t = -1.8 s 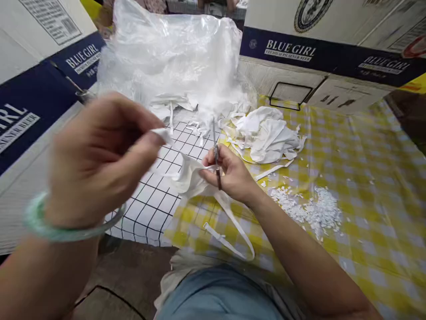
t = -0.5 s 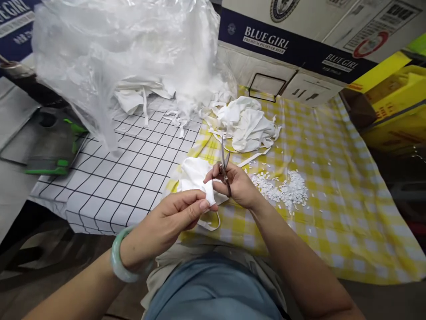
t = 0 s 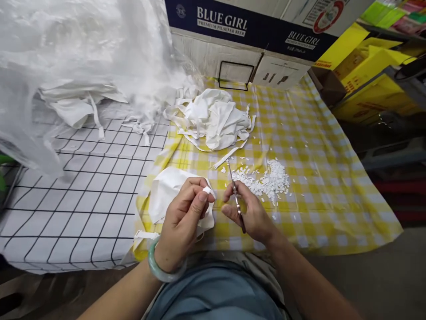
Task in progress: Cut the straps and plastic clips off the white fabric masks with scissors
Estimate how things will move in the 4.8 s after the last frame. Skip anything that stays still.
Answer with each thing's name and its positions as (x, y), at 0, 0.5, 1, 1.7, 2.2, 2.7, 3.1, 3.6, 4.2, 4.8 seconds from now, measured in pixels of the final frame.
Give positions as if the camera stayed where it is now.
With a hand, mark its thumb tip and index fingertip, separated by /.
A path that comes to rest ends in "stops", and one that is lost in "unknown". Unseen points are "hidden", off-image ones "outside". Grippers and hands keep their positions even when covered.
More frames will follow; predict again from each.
metal scissors: (236, 194) (235, 207) (236, 207) (246, 206) (251, 205) (240, 35) (255, 116) (214, 163) (211, 171) (187, 205)
white fabric mask: (172, 196) (182, 192) (182, 191) (187, 192) (201, 201) (201, 58) (214, 104) (214, 104) hidden hidden
white fabric mask: hidden hidden hidden hidden hidden hidden hidden (101, 133) (164, 185) (143, 198)
white fabric mask: hidden hidden hidden hidden hidden hidden hidden (108, 139) (137, 188) (137, 188)
left hand: (207, 193)/(215, 202) (224, 197)/(229, 209) (226, 199)/(233, 206) (240, 196)/(245, 206) (196, 189)/(199, 195) (187, 62)/(187, 48) (118, 93)/(110, 86) (115, 163)/(126, 159) (134, 183)/(145, 179) (81, 197)/(107, 187)
right hand: (216, 209)/(224, 201) (227, 223)/(245, 216) (227, 220)/(244, 215) (237, 214)/(255, 221) (231, 215)/(241, 191) (214, 64)/(225, 46) (241, 127)/(251, 119) (202, 170)/(208, 158) (194, 177)/(203, 172) (181, 216)/(185, 206)

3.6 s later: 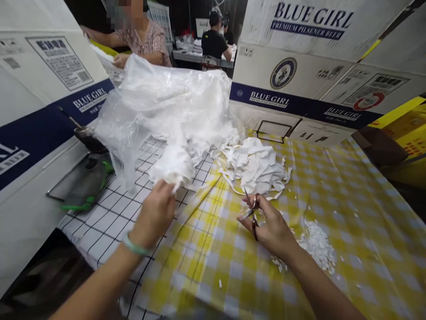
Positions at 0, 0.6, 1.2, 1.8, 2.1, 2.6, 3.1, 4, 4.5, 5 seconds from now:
metal scissors: (252, 212) (249, 219) (220, 248) (288, 267) (292, 264) (293, 244) (268, 250) (284, 271) (284, 271) (295, 277)
white fabric mask: (173, 167) (207, 221) (193, 230) (239, 246) (250, 252) (243, 254) (238, 248) (242, 241) (243, 239) (249, 239)
white fabric mask: (172, 169) (180, 213) stops
left hand: (174, 190)/(181, 188) (186, 213)/(192, 210) (169, 222)/(181, 217) (231, 248)/(238, 246) (253, 239)/(252, 245) (254, 242)/(247, 248) (258, 233)/(264, 250) (277, 254)/(284, 269) (277, 255)/(292, 268) (292, 257)/(298, 274)
right hand: (240, 215)/(246, 205) (232, 221)/(241, 218) (213, 258)/(218, 248) (267, 266)/(280, 266) (270, 261)/(284, 260) (264, 239)/(274, 232) (246, 256)/(249, 248) (269, 278)/(293, 290) (272, 275)/(294, 290) (282, 274)/(305, 301)

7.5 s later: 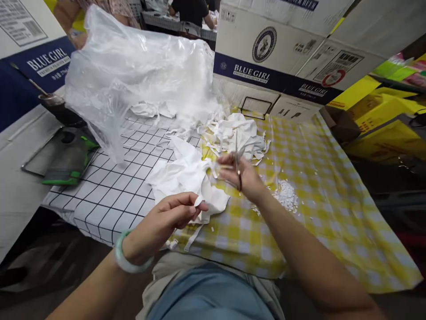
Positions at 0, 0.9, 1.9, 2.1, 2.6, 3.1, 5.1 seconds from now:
metal scissors: (237, 160) (216, 169) (244, 161) (217, 169) (246, 203) (248, 207) (280, 78)
white fabric mask: (205, 188) (205, 195) (217, 194) (216, 199) (207, 190) (211, 191) (216, 122)
left hand: (201, 203)/(203, 212) (218, 192)/(228, 202) (213, 195)/(213, 211) (228, 195)/(231, 203) (238, 189)/(241, 201) (241, 194)/(246, 208) outside/(218, 23)
right hand: (215, 174)/(222, 164) (203, 184)/(210, 186) (227, 173)/(228, 174) (209, 181)/(213, 181) (235, 216)/(250, 211) (236, 217)/(254, 216) (236, 112)/(238, 103)

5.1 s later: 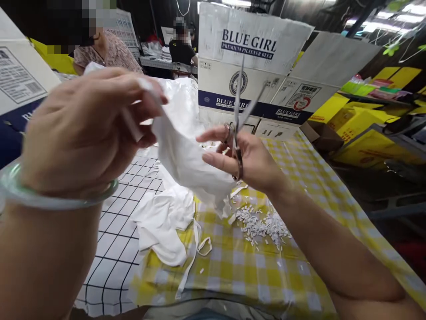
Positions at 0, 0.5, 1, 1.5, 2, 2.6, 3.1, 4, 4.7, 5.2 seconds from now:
metal scissors: (236, 130) (208, 196) (194, 229) (246, 269) (202, 179) (205, 203) (209, 231) (240, 249) (248, 250) (268, 203)
white fabric mask: (190, 164) (231, 89) (214, 150) stops
white fabric mask: (174, 206) (174, 206) (174, 209) (183, 224) (183, 209) (174, 223) (184, 230) (209, 229) (218, 230) (202, 200)
left hand: (152, 71)/(173, 101) (212, 146)/(213, 139) (183, 223)/(180, 234) (201, 234)/(195, 244) (173, 237)/(181, 240) (182, 242)/(201, 241) (198, 234)/(207, 246) (233, 235)/(237, 250) (246, 234)/(249, 249) unknown
right hand: (201, 160)/(205, 150) (254, 42)/(249, 45) (199, 235)/(202, 231) (215, 274)/(230, 269) (202, 195)/(202, 188) (189, 218)/(191, 210) (192, 243)/(199, 241) (227, 264)/(248, 263) (237, 257)/(257, 268) (257, 211)/(239, 207)

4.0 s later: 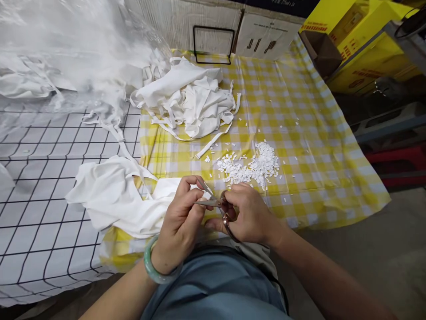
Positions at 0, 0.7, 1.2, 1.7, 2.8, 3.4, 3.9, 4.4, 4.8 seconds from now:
metal scissors: (220, 204) (230, 202) (253, 146) (197, 189) hidden (165, 166) (218, 200) (220, 204) (220, 204)
white fabric mask: (156, 204) (176, 201) (113, 163) outside hidden (61, 225) (146, 193) (167, 186) (170, 186)
left hand: (204, 198)/(213, 212) (223, 192)/(228, 207) unknown
right hand: (205, 223)/(229, 216) (218, 212)/(240, 216) (235, 162)/(210, 159) (194, 190)/(168, 199) unknown

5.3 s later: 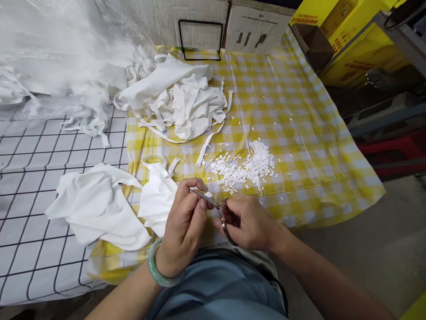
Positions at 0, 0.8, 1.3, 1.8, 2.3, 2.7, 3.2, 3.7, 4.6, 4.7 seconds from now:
metal scissors: (219, 207) (229, 196) (232, 191) (227, 198) (224, 203) (223, 203) (233, 202) (183, 222) (138, 186) (143, 204)
white fabric mask: (158, 198) (180, 191) (175, 189) (171, 189) (172, 189) (173, 190) (178, 190) (166, 198) (120, 79) (120, 79)
white fabric mask: (97, 206) (97, 206) (97, 206) (97, 206) (97, 206) (97, 206) (97, 206) (97, 206) (91, 202) (80, 210)
left hand: (204, 198)/(211, 214) (228, 198)/(225, 222) (211, 187)/(222, 204) (203, 187)/(210, 203) (207, 192)/(214, 207) (210, 194)/(214, 209) (223, 192)/(227, 207) (154, 185)/(166, 200) (102, 202)/(122, 205) (105, 207)/(126, 207)
right hand: (215, 223)/(235, 225) (226, 214)/(223, 219) (209, 201)/(217, 189) (217, 214)/(234, 205) (217, 220)/(236, 217) (218, 218)/(238, 217) (226, 209)/(248, 217) (193, 217)/(189, 207) (136, 202)/(136, 195) (129, 212)/(138, 204)

